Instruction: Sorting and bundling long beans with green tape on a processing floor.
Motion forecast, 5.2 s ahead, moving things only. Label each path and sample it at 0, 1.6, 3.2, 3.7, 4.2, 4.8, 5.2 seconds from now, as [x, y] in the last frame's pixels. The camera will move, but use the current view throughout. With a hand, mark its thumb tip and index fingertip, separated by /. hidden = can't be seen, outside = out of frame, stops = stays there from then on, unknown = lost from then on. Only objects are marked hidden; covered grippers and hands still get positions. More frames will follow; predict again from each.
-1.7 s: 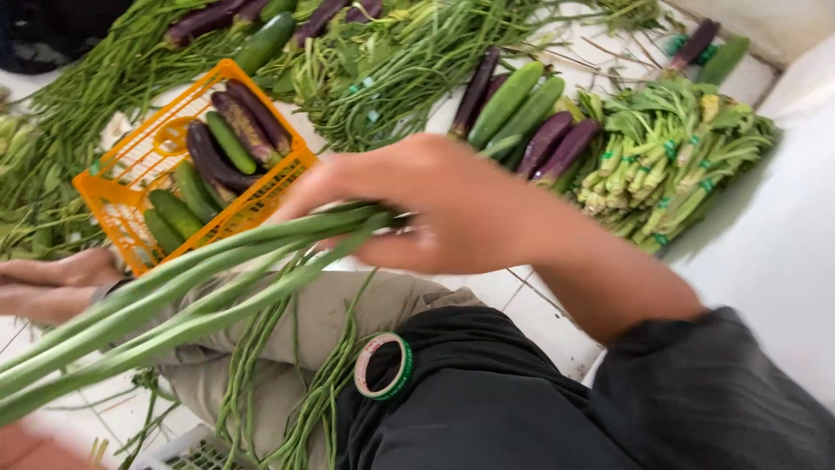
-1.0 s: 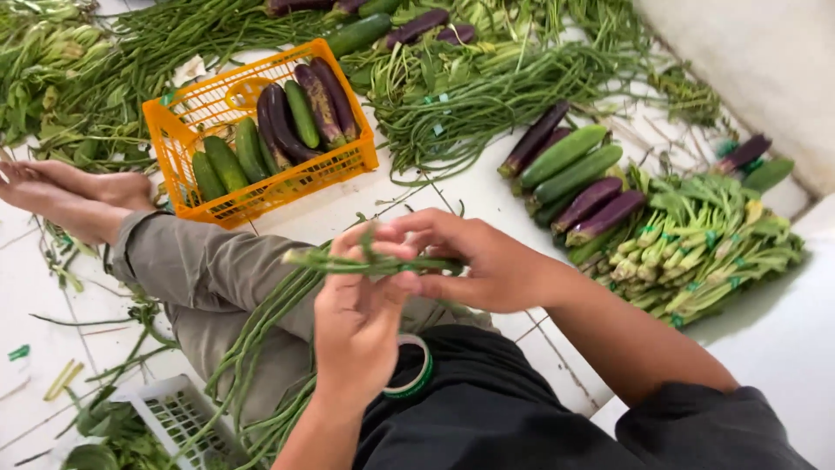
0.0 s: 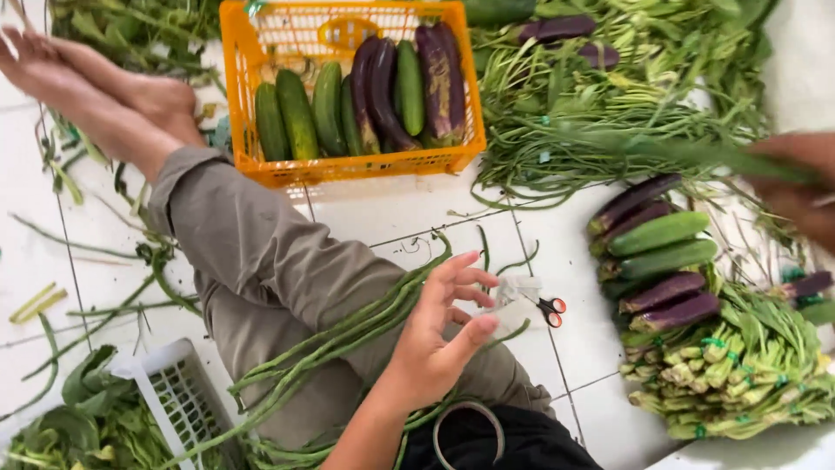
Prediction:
taped bundle of long beans: [685, 154] [616, 142] hidden hidden hidden hidden hidden
roll of green printed tape: [468, 436] [468, 436] [468, 436] [468, 436] [468, 436] outside outside
right hand: [775, 200]/[739, 161] [624, 171]/[644, 148] [42, 65]/[5, 24] [76, 80]/[26, 46] [548, 405]/[565, 380] [560, 369]/[560, 374] [491, 445]/[463, 410]

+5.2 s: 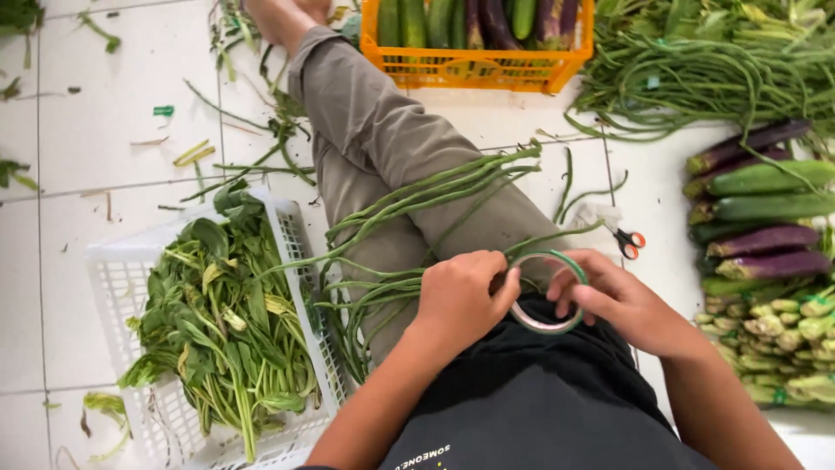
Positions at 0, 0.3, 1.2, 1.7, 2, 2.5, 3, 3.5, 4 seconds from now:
roll of green printed tape: [547, 291] [629, 263] [636, 295] stops
loose bunch of long beans: [385, 287] [385, 287] [385, 287] [385, 287] [385, 287] [385, 287] [385, 287] [417, 280] [415, 268]
single long bean: [522, 244] [522, 244] [522, 244] [522, 244] [504, 258] [502, 223] [522, 214] stops
left hand: [511, 272]/[496, 279] [482, 318]/[457, 299] [502, 316]/[509, 301] [480, 334]/[482, 318] [469, 329]/[468, 323] [474, 291]/[472, 288] [477, 281]/[476, 280] [506, 319]/[508, 315] [536, 240]/[536, 239]
right hand: [578, 292]/[553, 264] [661, 263]/[630, 245] [627, 269]/[632, 244] [527, 311]/[525, 313] [542, 285]/[531, 275] [552, 235]/[536, 186] [512, 239]/[514, 215] [525, 226]/[528, 223] [548, 233]/[548, 225]

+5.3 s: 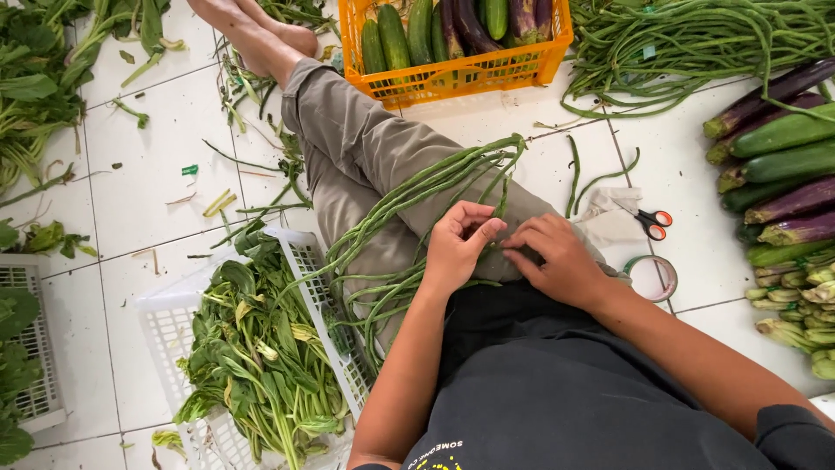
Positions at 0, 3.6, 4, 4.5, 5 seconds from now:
loose bunch of long beans: [395, 287] [387, 306] [388, 309] [374, 320] [369, 312]
left hand: [502, 221]/[496, 214] [494, 243]/[494, 234] [502, 257]/[500, 243] [450, 224]/[464, 228] [454, 229]/[466, 242]
right hand: [505, 251]/[508, 247] [558, 206]/[563, 192] [513, 237]/[519, 233] [480, 273]/[473, 255] [455, 278]/[458, 263]

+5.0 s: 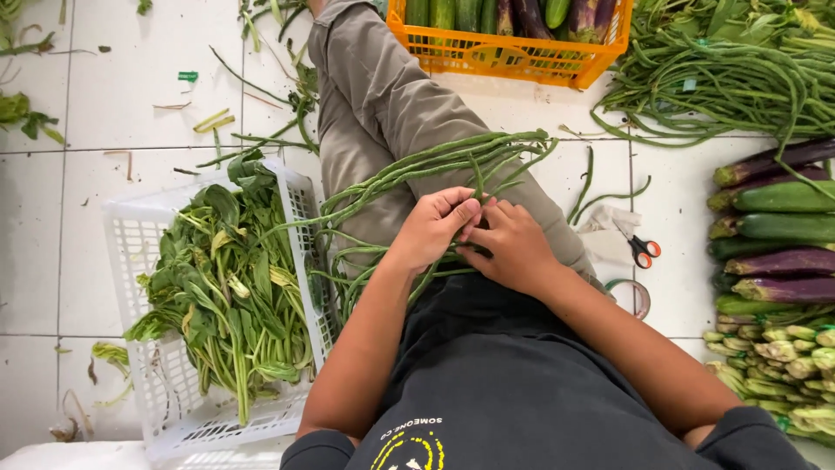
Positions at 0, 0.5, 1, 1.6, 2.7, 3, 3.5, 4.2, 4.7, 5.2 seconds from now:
roll of green printed tape: [628, 299] [628, 299] [628, 299] [628, 299] [628, 299] [628, 299] [628, 299] [628, 299] [628, 299] [655, 260]
loose bunch of long beans: [372, 258] [385, 252] [388, 250] [399, 247] [514, 253] [480, 260] [506, 246] [449, 270] [463, 263] [461, 263]
left hand: [477, 194]/[486, 211] [488, 213]/[491, 223] [492, 216]/[496, 236] [517, 241]/[509, 229] [391, 311]/[393, 294] [338, 342]/[339, 321] [534, 270]/[529, 198] [532, 211]/[529, 242] [514, 193]/[521, 225] [567, 250]/[548, 250]
right hand: [460, 247]/[467, 233] [515, 224]/[517, 213] [513, 212]/[515, 193] [524, 236]/[528, 237] [725, 225]/[730, 207] [680, 226]/[686, 210] [608, 242]/[606, 226] [614, 196]/[611, 171] [638, 266]/[649, 263] [629, 287]/[635, 288]

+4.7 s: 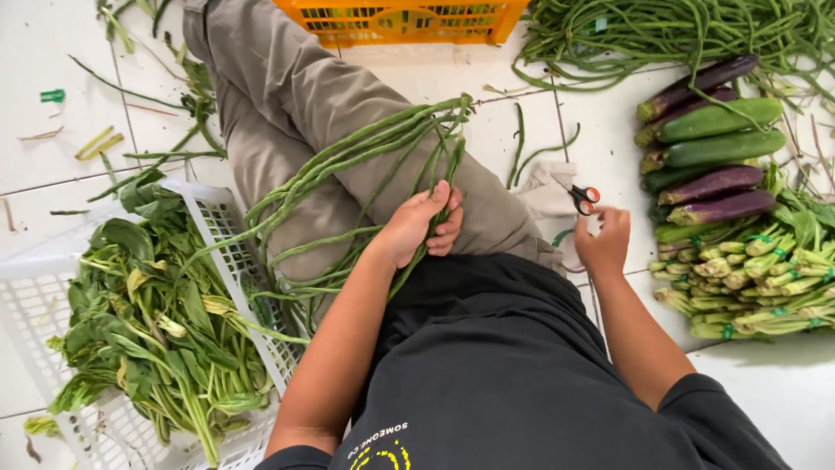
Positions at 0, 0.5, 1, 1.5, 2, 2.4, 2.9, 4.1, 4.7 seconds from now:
roll of green printed tape: [571, 249] [582, 222] [552, 216] [346, 225] [327, 216] [324, 225] [334, 242] [287, 260] [308, 255]
loose bunch of long beans: [404, 255] [402, 256] [378, 277] stops
left hand: [441, 175]/[454, 206] [502, 225]/[486, 226] [507, 270]/[495, 179] [377, 228]/[367, 203] [368, 218]/[363, 191] [373, 231]/[368, 207] [377, 236]/[379, 212] [374, 237]/[383, 213] [380, 232]/[382, 224]
right hand: [578, 219]/[588, 214] [573, 242]/[578, 242] [616, 204]/[592, 205] [428, 189]/[406, 185] [427, 202]/[415, 185] [442, 176]/[422, 163] [420, 209]/[427, 211] [408, 222]/[413, 227] [406, 220]/[430, 228]

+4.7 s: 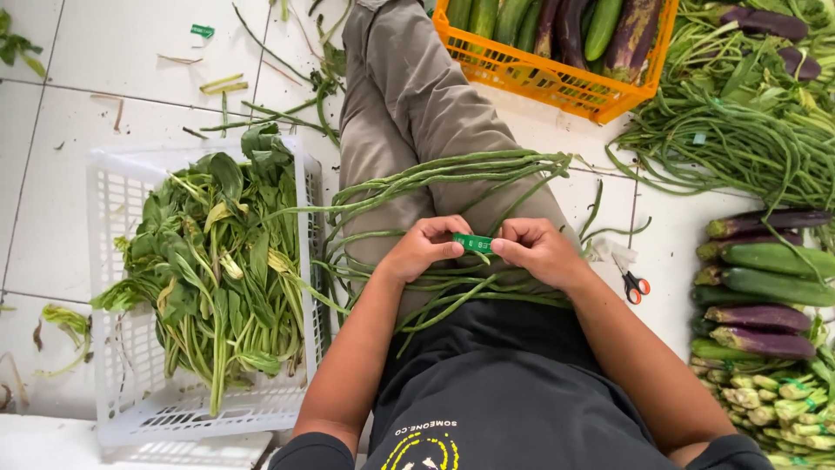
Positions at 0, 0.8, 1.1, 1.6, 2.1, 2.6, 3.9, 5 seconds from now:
roll of green printed tape: [476, 244] [481, 244] [480, 245] [482, 249] [480, 247] [473, 218] [479, 243] [472, 239]
left hand: [465, 248]/[466, 242] [469, 249]/[471, 237] [467, 250]/[470, 237] [466, 250]/[470, 239] [468, 251]/[469, 242] [464, 255]/[458, 243] [468, 234]/[473, 218] [458, 224]/[466, 199]
right hand: [495, 246]/[514, 261] [504, 267]/[523, 267] [506, 267]/[518, 272] [510, 268]/[511, 275] [507, 265]/[515, 276] [504, 229]/[520, 227] [506, 259]/[500, 262] [497, 266]/[482, 261]

